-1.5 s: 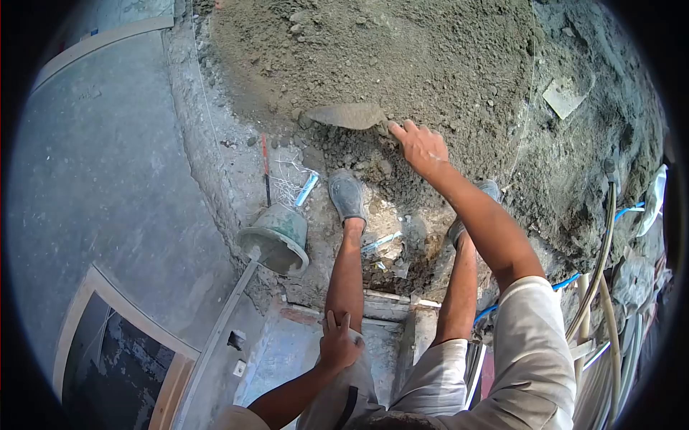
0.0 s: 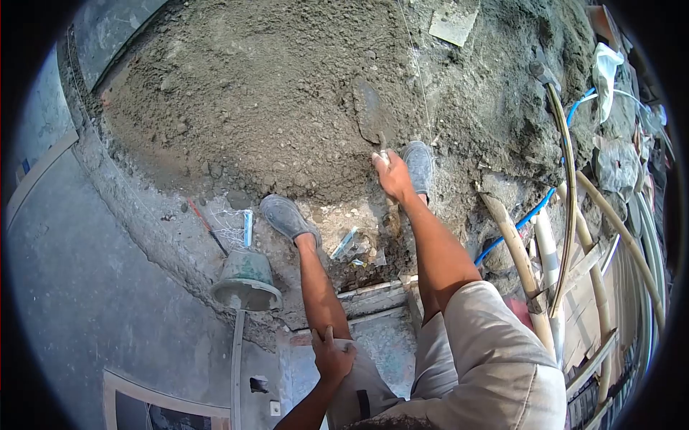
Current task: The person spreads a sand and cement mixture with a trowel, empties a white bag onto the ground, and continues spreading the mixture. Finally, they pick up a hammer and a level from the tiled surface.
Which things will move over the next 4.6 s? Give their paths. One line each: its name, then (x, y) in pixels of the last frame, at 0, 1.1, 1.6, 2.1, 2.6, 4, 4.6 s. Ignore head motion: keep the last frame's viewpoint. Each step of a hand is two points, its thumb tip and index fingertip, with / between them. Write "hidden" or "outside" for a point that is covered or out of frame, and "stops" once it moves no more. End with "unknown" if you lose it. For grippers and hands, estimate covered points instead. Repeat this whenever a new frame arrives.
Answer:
metal trowel with wooden handle: (372, 120) (646, 230) hidden hidden hidden hidden hidden
left hand: (350, 347)/(329, 327) (173, 425)/(118, 385) unknown
right hand: (374, 156)/(385, 150) (632, 300)/(617, 281) unknown

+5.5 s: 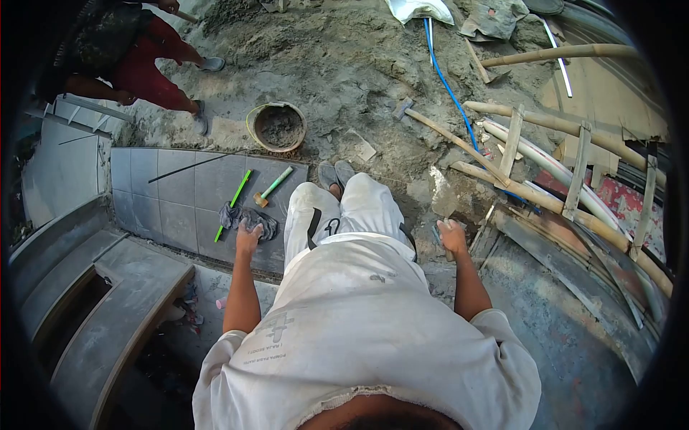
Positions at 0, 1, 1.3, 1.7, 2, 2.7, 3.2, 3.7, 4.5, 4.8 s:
metal trowel with wooden handle: (442, 198) (457, 226) (463, 219) (476, 214) (473, 219) (480, 218) (477, 193) (442, 190) (399, 210) (399, 210)
left hand: (260, 224)/(246, 218) (283, 195)/(266, 188) (296, 202)/(279, 195) (313, 220)/(297, 211) (312, 210)/(297, 200) (322, 241)/(304, 236) (352, 286)/(337, 287) (348, 314)/(339, 316) (335, 319)/(327, 320) (344, 319)/(337, 320)
right hand: (438, 221)/(442, 227) (450, 251)/(453, 253) (459, 243)/(462, 243) (471, 238)/(474, 241) (470, 242)/(473, 245) (480, 241)/(482, 241) (482, 214)/(487, 213) (455, 211)/(460, 199) (415, 230)/(422, 216) (417, 228)/(422, 214)

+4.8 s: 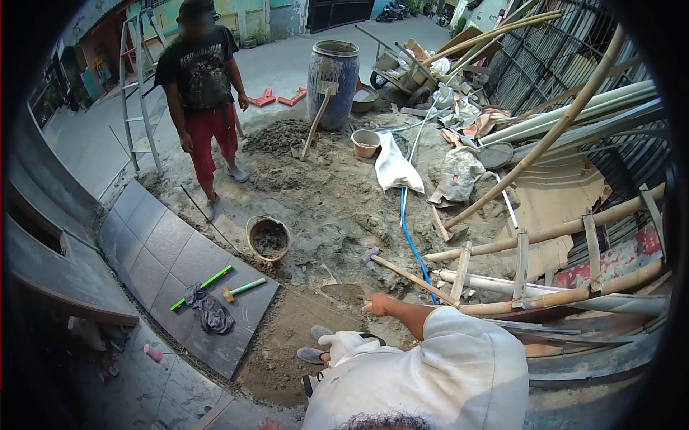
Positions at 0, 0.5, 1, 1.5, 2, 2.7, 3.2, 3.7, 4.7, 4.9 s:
metal trowel with wooden handle: (348, 293) (362, 295) (368, 303) (367, 299) (369, 299) (371, 317) (368, 301) (381, 289) (357, 298) (352, 307)
left hand: (271, 411)/(263, 414) (279, 414)/(272, 415) (287, 419)/(279, 423) (300, 422)/(291, 426) (303, 417)/(296, 421) outside (348, 424)/(346, 427) (342, 419)/(333, 424) (364, 427)/outside outside
right hand: (361, 310)/(368, 304) (370, 313)/(378, 309) (381, 319)/(388, 314) (381, 315)/(387, 311) (385, 313)/(390, 308) (389, 327)/(393, 321) (386, 312)/(391, 305) (393, 303)/(396, 298) (373, 307)/(378, 302) (371, 316)/(376, 310)

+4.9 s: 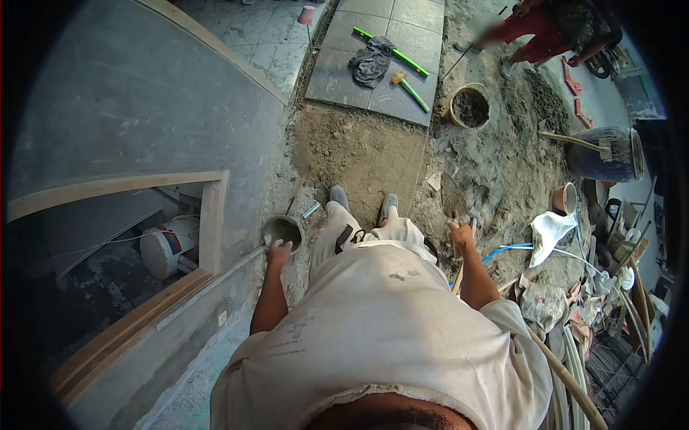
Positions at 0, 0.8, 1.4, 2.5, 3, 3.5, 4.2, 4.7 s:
metal trowel with wooden handle: (453, 200) (456, 179) (434, 174) (443, 190) (473, 157) (447, 164) (463, 191) (455, 200)
left hand: (291, 241)/(282, 239) (301, 185)/(293, 182) (258, 163)/(251, 163) (285, 103)/(278, 101) (293, 130)/(284, 128) (286, 117)/(279, 116) (336, 83)/(329, 82) (410, 47)/(404, 44)
right hand: (448, 222)/(451, 227) (449, 202)/(453, 209) (424, 197)/(429, 206) (430, 204)/(428, 213) (461, 170)/(463, 181) (436, 181)/(434, 192) (448, 196)/(445, 206) (436, 199)/(429, 207)

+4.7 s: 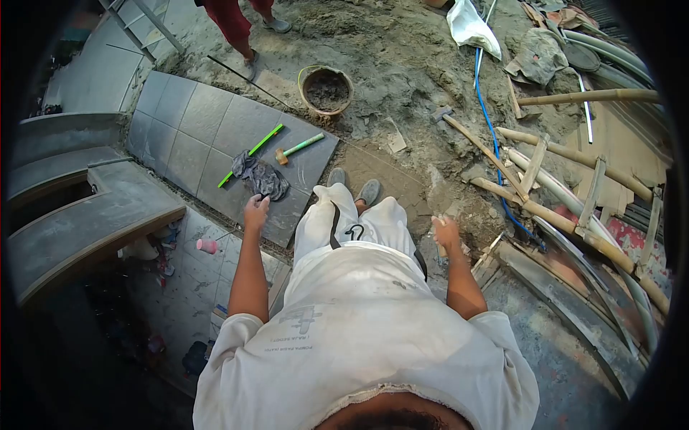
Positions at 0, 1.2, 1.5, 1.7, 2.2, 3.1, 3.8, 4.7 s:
metal trowel with wooden handle: (438, 193) (450, 176) (455, 197) (451, 193) (453, 158) (470, 177) (488, 233) (458, 162)
left hand: (269, 199)/(262, 196) (289, 134)/(281, 131) (283, 155)/(275, 153) (278, 144)/(271, 144) (292, 119)/(287, 119) (319, 92)/(311, 92) (327, 147)/(319, 147) (285, 232)/(278, 233)
right hand: (433, 218)/(436, 222) (440, 200)/(440, 208) (443, 215)/(443, 222) (441, 209)/(441, 217) (444, 179)/(445, 187) (460, 198)/(459, 206) (477, 249)/(475, 254) (455, 184)/(458, 190)

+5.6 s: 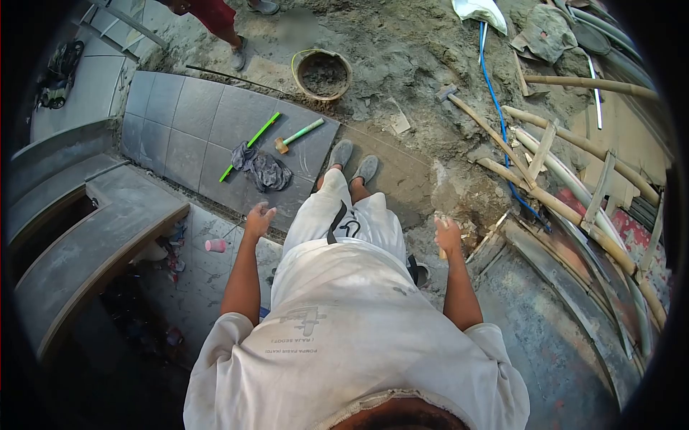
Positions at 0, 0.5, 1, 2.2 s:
metal trowel with wooden handle: (445, 195) (438, 204) (436, 178) (427, 193)
left hand: (275, 209)/(267, 203) (263, 171)/(257, 164) (266, 166)/(259, 161) (268, 185)/(259, 179)
right hand: (436, 218)/(439, 223) (427, 228)/(429, 235) (425, 204)/(427, 208) (422, 218)/(424, 221)

